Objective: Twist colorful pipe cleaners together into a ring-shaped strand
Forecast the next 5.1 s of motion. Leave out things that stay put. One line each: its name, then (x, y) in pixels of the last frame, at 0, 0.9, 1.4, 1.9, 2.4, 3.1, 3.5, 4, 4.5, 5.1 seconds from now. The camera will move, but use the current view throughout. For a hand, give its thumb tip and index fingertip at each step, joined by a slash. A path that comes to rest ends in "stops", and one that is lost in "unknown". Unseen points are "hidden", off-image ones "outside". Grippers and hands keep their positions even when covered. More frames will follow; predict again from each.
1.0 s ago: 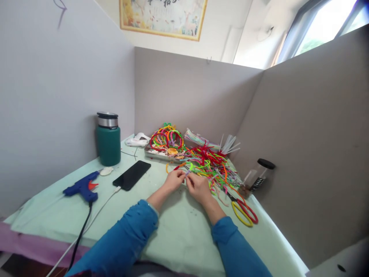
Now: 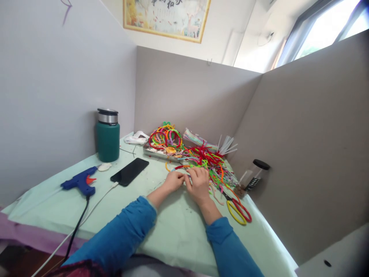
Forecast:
left hand: (185, 177)/(184, 184) (190, 175)/(186, 183) (190, 174)/(185, 181) (188, 169)/(186, 176) (185, 179)/(188, 175) (188, 177)/(189, 178) (187, 173)/(186, 178) (186, 173)/(186, 176) (185, 170)/(184, 174) (184, 172)/(183, 177)
right hand: (187, 175)/(187, 172) (190, 171)/(192, 177) (190, 172)/(192, 179) (194, 170)/(194, 175) (194, 170)/(194, 175) (193, 170)/(194, 176) (191, 170)/(190, 177) (189, 176)/(187, 178) (187, 174)/(188, 183) (188, 175)/(186, 179)

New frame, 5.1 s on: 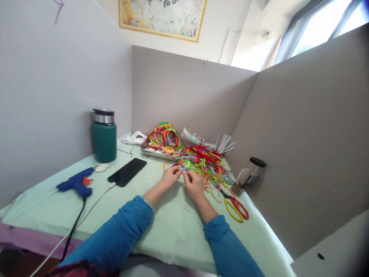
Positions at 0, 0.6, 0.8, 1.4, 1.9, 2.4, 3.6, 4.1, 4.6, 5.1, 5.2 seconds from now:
right hand: (185, 174)/(183, 178) (185, 175)/(183, 177) (184, 177)/(182, 177) (185, 175)/(184, 177) (187, 173)/(187, 171) (190, 170)/(190, 170) (187, 171)/(188, 177) (184, 174)/(183, 177) stops

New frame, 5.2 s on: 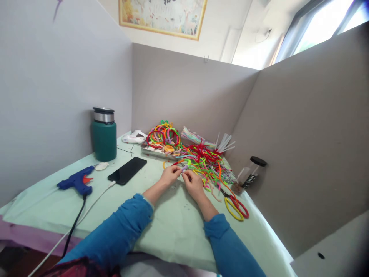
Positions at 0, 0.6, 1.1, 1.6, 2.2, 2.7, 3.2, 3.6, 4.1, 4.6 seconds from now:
right hand: (184, 174)/(182, 177) (187, 175)/(184, 173) (186, 177)/(183, 174) (184, 173)/(184, 171) (186, 171)/(186, 173) (186, 170)/(189, 177) stops

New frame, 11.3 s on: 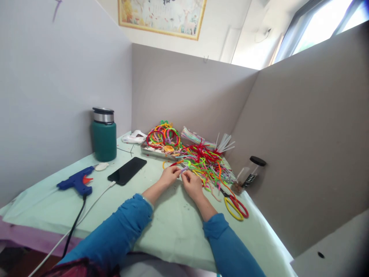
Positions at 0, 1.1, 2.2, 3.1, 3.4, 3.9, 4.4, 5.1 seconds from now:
right hand: (183, 175)/(182, 178) (183, 174)/(183, 173) (186, 169)/(188, 178) (186, 170)/(188, 176) (186, 170)/(188, 176) (188, 169)/(189, 175) (184, 171)/(183, 175) (185, 172)/(184, 176)

